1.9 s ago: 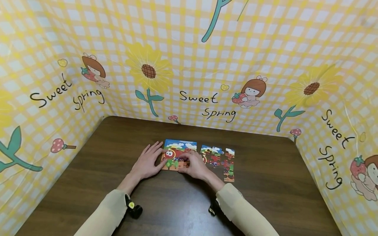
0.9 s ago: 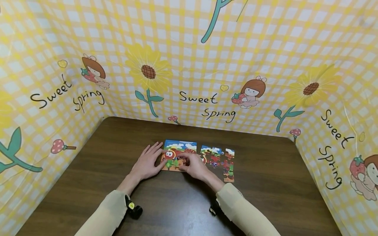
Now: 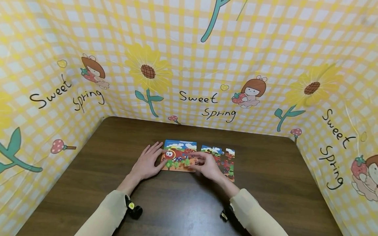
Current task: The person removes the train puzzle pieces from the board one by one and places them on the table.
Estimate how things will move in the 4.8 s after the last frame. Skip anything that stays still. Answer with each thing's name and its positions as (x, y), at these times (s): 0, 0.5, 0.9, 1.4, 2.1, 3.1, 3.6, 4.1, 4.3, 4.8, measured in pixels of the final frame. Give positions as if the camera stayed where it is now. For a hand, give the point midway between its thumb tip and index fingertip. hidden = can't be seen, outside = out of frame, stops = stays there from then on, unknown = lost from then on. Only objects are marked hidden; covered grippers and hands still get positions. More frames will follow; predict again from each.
orange puzzle edge piece with small cactus: (190, 163) (203, 165) (211, 169) (216, 174) (215, 175) hidden hidden (216, 176) stops
right hand: (183, 159) (196, 162) (204, 167) (209, 171) (209, 170) (193, 159) (175, 160) (169, 161) stops

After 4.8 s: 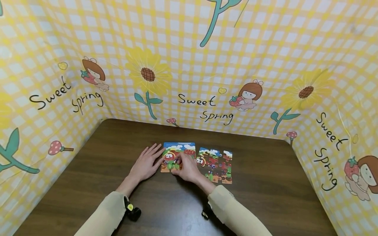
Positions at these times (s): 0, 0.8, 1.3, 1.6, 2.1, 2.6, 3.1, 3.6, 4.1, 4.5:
puzzle corner piece with green cactus: (168, 167) (168, 168) (168, 167) (168, 167) (168, 167) (168, 167) (169, 167) (169, 167) (169, 166) (176, 165)

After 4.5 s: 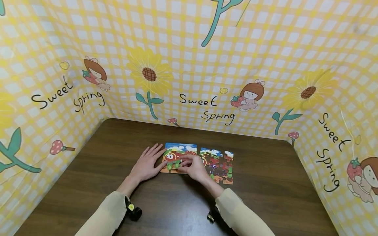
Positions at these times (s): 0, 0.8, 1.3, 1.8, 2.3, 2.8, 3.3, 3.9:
puzzle corner piece with green cactus: (177, 165) (198, 173) (201, 175) stops
right hand: (172, 162) (192, 171) (196, 173) (197, 173) (202, 170) (218, 154) (226, 148) (227, 135)

